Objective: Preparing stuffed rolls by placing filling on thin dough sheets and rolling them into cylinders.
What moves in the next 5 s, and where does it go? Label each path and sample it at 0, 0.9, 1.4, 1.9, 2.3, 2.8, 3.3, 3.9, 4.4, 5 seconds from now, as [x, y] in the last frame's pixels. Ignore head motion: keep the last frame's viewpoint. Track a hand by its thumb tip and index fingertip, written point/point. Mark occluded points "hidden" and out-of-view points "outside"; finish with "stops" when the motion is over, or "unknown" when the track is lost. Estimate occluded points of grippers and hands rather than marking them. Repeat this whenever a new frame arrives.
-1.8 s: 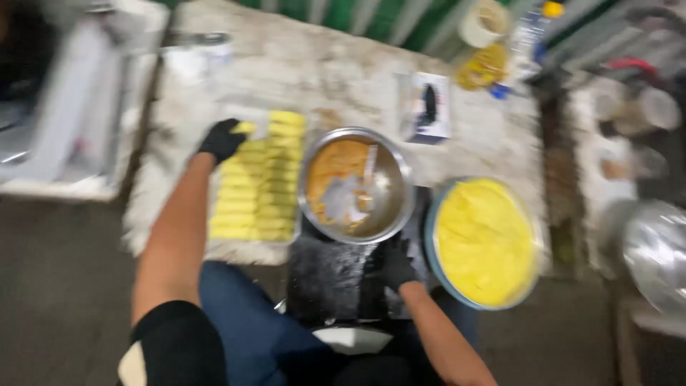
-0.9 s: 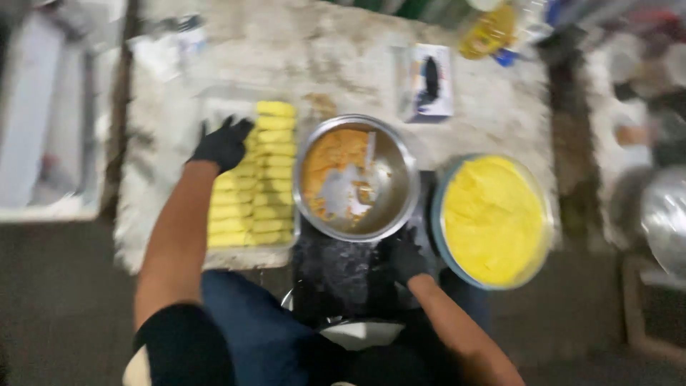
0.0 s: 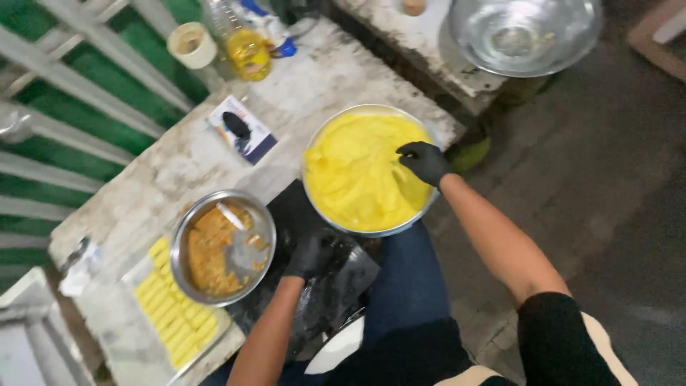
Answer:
thin yellow dough sheet: hidden [369, 172] [355, 156] [350, 122] [351, 100] [326, 210] [272, 291] [295, 303] [299, 300] [293, 310]
left hand: [339, 236]/[337, 235] [356, 160]/[358, 161] [350, 164]/[343, 152] [328, 110]/[332, 104] [323, 87]/[327, 80] [294, 215]/[297, 212] [264, 311]/[256, 297] [305, 342]/[297, 322] [318, 341]/[315, 316] [311, 350]/[304, 340]
right hand: [399, 161]/[399, 151] [369, 161]/[369, 150] [360, 137]/[358, 135] [361, 107]/[359, 102] [366, 87]/[363, 78] [336, 194]/[335, 190] [275, 288]/[273, 278] [328, 324]/[316, 314] [336, 326]/[326, 320] [290, 296]/[286, 292]

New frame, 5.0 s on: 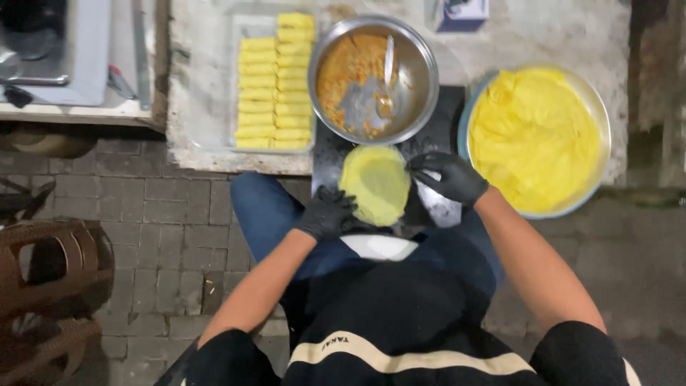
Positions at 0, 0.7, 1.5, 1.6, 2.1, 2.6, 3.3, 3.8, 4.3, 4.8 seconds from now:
portion of orange filling: hidden hidden [352, 123] [351, 121] [363, 115] [381, 198] [372, 206] [377, 204] stops
left hand: [353, 223]/[349, 211] [352, 160]/[351, 138] [344, 156]/[348, 131] [344, 157]/[348, 130] [350, 160]/[341, 133] [379, 199]/[380, 189] [376, 215]/[376, 194] [372, 210]/[375, 196] [374, 207]/[374, 204] [376, 210]/[379, 198]
right hand: [413, 176]/[408, 169] [347, 105]/[334, 91] [347, 129]/[344, 119] [348, 126]/[347, 120] [364, 113]/[363, 104] [383, 202]/[381, 194] [378, 212]/[378, 199] [382, 212]/[383, 198] [382, 210]/[383, 204] [380, 210]/[382, 197]

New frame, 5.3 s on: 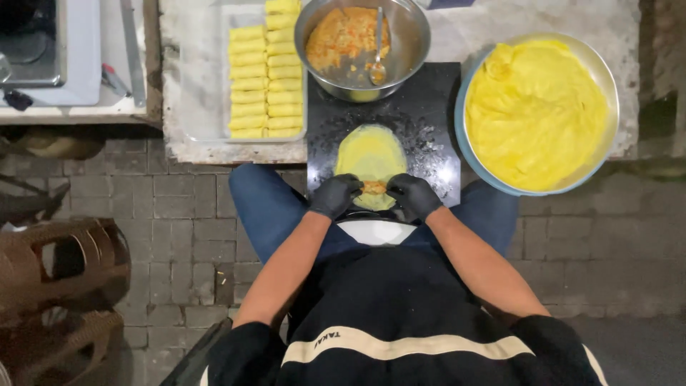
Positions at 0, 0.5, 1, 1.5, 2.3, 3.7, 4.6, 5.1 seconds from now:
steel bowl of filling: [362, 41] [362, 41] [362, 41] [362, 41] [362, 41] [409, 57] [406, 40] [398, 51]
left hand: [361, 194]/[364, 187] [365, 196]/[366, 178] [360, 193]/[357, 182] [345, 187]/[342, 176] [376, 193]/[374, 185] [393, 110]/[384, 112] [377, 95]/[368, 88] [409, 104]/[385, 113]
right hand: [385, 193]/[387, 186] [381, 196]/[382, 179] [396, 199]/[397, 182] [405, 184]/[412, 183] [381, 195]/[383, 181] [398, 185]/[400, 179] [407, 176]/[405, 169] [406, 176]/[405, 170]

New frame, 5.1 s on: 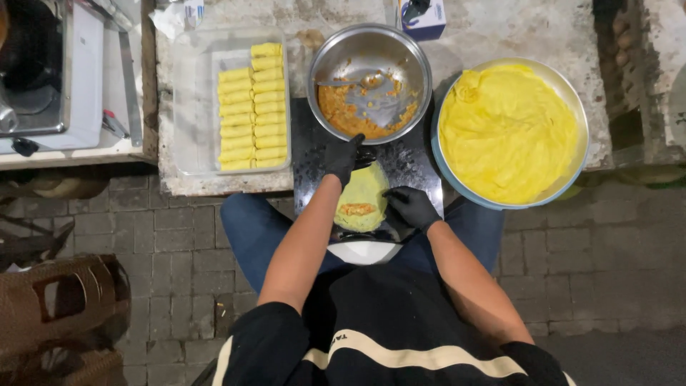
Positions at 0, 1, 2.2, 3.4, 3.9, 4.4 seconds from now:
thin yellow dough sheet: [362, 196] [357, 190] [355, 186] stops
left hand: [383, 131]/[364, 140] [354, 226]/[351, 224] [339, 221]/[336, 213] [348, 200]/[350, 192] [334, 221]/[331, 214] [337, 215]/[331, 216]
right hand: [390, 197]/[388, 191] [372, 231]/[373, 220] [372, 217]/[372, 205] [367, 221]/[359, 214] [364, 213]/[362, 207] [373, 212]/[372, 206]

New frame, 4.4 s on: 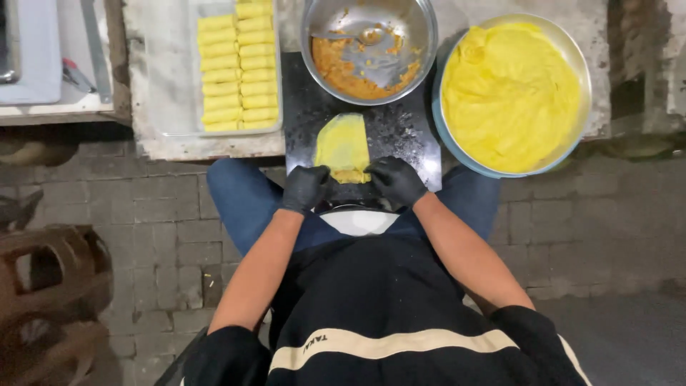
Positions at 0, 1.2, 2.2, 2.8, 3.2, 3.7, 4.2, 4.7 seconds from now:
thin yellow dough sheet: [344, 150] [350, 145] [349, 141] [348, 135] [348, 132] [345, 133] [344, 130] [341, 124]
left hand: [329, 179]/[323, 180] [357, 184]/[354, 170] [346, 165]/[344, 155] [348, 158]/[347, 147] [345, 144]/[343, 141] [340, 139]/[334, 127] [341, 139]/[337, 134] [332, 111]/[338, 110]
right hand: [367, 176]/[367, 169] [360, 181]/[359, 166] [356, 167]/[359, 155] [354, 161]/[354, 145] [354, 143]/[354, 140] [349, 153]/[346, 142] [350, 135]/[351, 132] [350, 142]/[347, 130]

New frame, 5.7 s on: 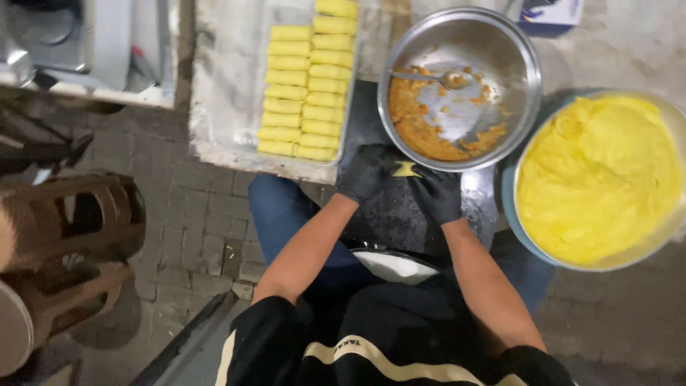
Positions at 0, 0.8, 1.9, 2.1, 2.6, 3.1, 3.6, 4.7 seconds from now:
thin yellow dough sheet: [405, 168] [421, 177] [400, 213] [393, 206] [370, 185] [289, 23] [303, 8] [286, 2]
left hand: [408, 165]/[405, 158] [410, 184]/[415, 169] [409, 213]/[404, 185] [402, 208]/[396, 190] [377, 182]/[373, 156] [295, 31]/[292, 19] [302, 10]/outside [312, 28]/outside
right hand: [411, 179]/[412, 168] [428, 175]/[431, 167] [436, 194]/[441, 185] [436, 186]/[441, 179] [430, 189]/[435, 170] [425, 189]/[439, 168] [423, 185]/[433, 159] [430, 181]/[443, 164]

